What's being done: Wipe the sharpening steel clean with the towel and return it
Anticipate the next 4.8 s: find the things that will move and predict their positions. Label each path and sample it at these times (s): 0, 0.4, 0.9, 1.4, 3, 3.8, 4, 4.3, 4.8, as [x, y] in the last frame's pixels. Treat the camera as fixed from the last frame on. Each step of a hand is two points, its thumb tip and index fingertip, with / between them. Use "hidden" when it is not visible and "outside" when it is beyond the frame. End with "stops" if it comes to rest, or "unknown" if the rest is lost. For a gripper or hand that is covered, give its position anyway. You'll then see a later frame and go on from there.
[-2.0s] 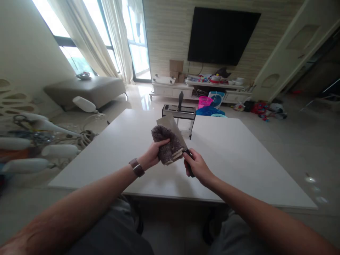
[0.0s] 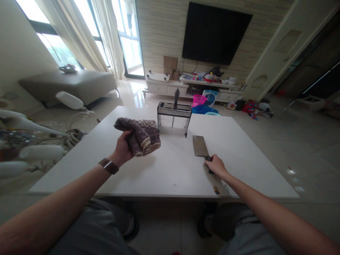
purple-brown patterned towel: [141, 136] [150, 141] [178, 148] [180, 152] [204, 141] [176, 160] [176, 160] [178, 164] hidden
sharpening steel with black handle: [176, 101] [176, 101] [176, 101] [176, 101] [187, 88] [173, 157] [173, 156] [162, 143] [143, 120]
left hand: [135, 130]/[141, 127] [141, 132]/[150, 131] [164, 136]/[172, 139] [168, 150]/[171, 143] [170, 42]/[170, 52] [168, 124]/[166, 130] [166, 125]/[164, 129] [154, 124]/[152, 126] [121, 116]/[115, 118]
right hand: [206, 162]/[210, 160] [201, 155]/[205, 151] [188, 144]/[188, 141] [189, 149]/[184, 147] [212, 134]/[208, 132] [183, 154]/[179, 155] [180, 157]/[176, 155] [182, 162]/[177, 157] unknown

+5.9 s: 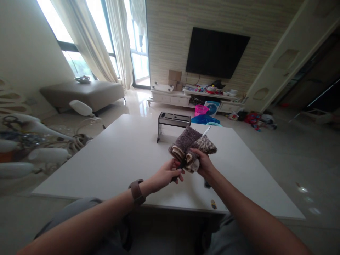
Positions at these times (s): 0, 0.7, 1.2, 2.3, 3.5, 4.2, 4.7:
purple-brown patterned towel: [192, 147] [188, 153] [198, 155] [183, 169] [184, 169] [194, 163] [209, 156]
sharpening steel with black handle: [190, 153] [186, 154] [181, 169] [181, 173] [185, 168] [186, 175] [190, 175]
left hand: [185, 171]/[182, 166] [178, 165]/[177, 176] [176, 174]/[170, 188] [179, 182]/[175, 192] [180, 187]/[181, 187] [181, 192]/[179, 194] [182, 192]/[179, 195]
right hand: [190, 149]/[191, 149] [186, 155]/[188, 153] [195, 156]/[198, 156] [179, 172]/[180, 171] [179, 174]/[181, 172] [189, 167]/[191, 167] [204, 157]/[205, 158]

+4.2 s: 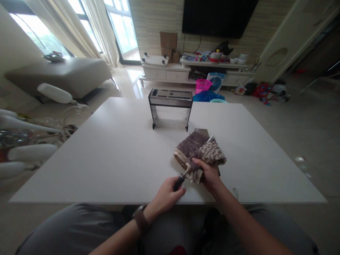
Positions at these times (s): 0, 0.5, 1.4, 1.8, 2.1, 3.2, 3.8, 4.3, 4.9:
purple-brown patterned towel: [199, 153] [219, 143] [193, 146] [201, 132] [174, 156] [186, 158] [183, 141] [194, 141] [191, 146]
sharpening steel with black handle: [190, 168] [195, 168] [185, 161] [177, 159] [172, 164] hidden [180, 144] [190, 146] [192, 148]
left hand: [185, 189]/[183, 191] [186, 189]/[183, 193] [178, 184]/[172, 191] [162, 172]/[162, 191] [164, 177]/[167, 194] unknown
right hand: [193, 159]/[195, 158] [213, 145]/[213, 146] [187, 152]/[192, 149] [191, 137]/[195, 136] [167, 167]/[171, 161] [177, 162]/[178, 163] [179, 146]/[177, 148] [189, 145]/[188, 147] [183, 149]/[182, 149]

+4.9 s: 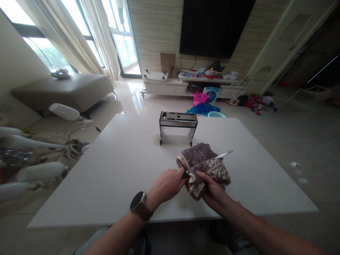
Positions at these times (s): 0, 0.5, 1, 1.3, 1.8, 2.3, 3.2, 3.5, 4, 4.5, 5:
purple-brown patterned towel: [202, 167] [210, 170] [225, 164] [230, 167] [229, 175] [212, 184] [215, 159] [219, 160] [233, 149] [233, 166] [204, 166]
sharpening steel with black handle: [202, 167] [202, 171] [194, 171] [193, 173] [202, 176] [210, 181] [205, 170] [205, 172] [208, 172] [200, 179] [203, 168]
left hand: [186, 179]/[182, 178] [188, 181]/[182, 182] [178, 179]/[171, 180] [176, 181]/[169, 182] [185, 187]/[176, 189] [196, 199]/[193, 204] [199, 188]/[193, 198] [198, 190]/[192, 200] [202, 188]/[194, 199] [192, 194]/[184, 201] [190, 183]/[188, 186]
right hand: [196, 170]/[194, 169] [203, 172]/[201, 172] [218, 166]/[216, 164] [222, 169]/[219, 167] [219, 177]/[217, 174] [204, 190]/[201, 186] [207, 164]/[206, 161] [211, 163]/[209, 160] [222, 152]/[221, 149] [221, 165]/[219, 165] [199, 171]/[201, 169]

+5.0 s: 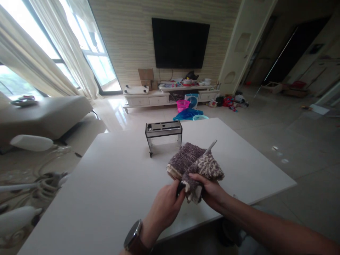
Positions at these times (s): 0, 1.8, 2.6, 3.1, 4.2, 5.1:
purple-brown patterned towel: [194, 168] [212, 147] [188, 163] [201, 151] [184, 170] [207, 147]
sharpening steel with black handle: [193, 170] [188, 172] [184, 176] [179, 164] [183, 169] [188, 174]
left hand: [184, 189]/[183, 192] [183, 190]/[176, 200] [180, 187]/[178, 200] [173, 180]/[171, 193] [180, 188]/[177, 201] [182, 187]/[177, 205]
right hand: [189, 174]/[192, 171] [209, 150]/[207, 149] [185, 170]/[186, 165] [196, 155]/[196, 151] [179, 179]/[182, 173] [200, 149]/[202, 147]

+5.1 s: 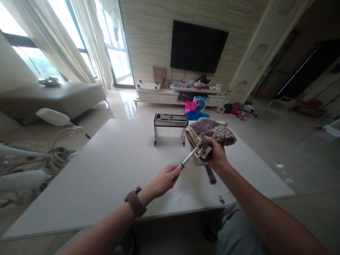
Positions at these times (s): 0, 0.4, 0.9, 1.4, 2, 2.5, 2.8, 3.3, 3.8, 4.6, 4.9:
purple-brown patterned towel: [210, 136] [188, 150] [186, 153] [187, 154] [203, 138] [200, 142] [188, 151] [188, 153] [209, 136] [189, 150] [215, 136]
right hand: [203, 137]/[205, 137] [185, 153]/[186, 150] [182, 156]/[183, 153] [182, 156]/[181, 156] [197, 139]/[198, 138] [195, 143]/[194, 142] [183, 157]/[183, 154] [183, 157]/[185, 155] [204, 136]/[204, 135] [184, 154]/[186, 151] [209, 134]/[210, 133]

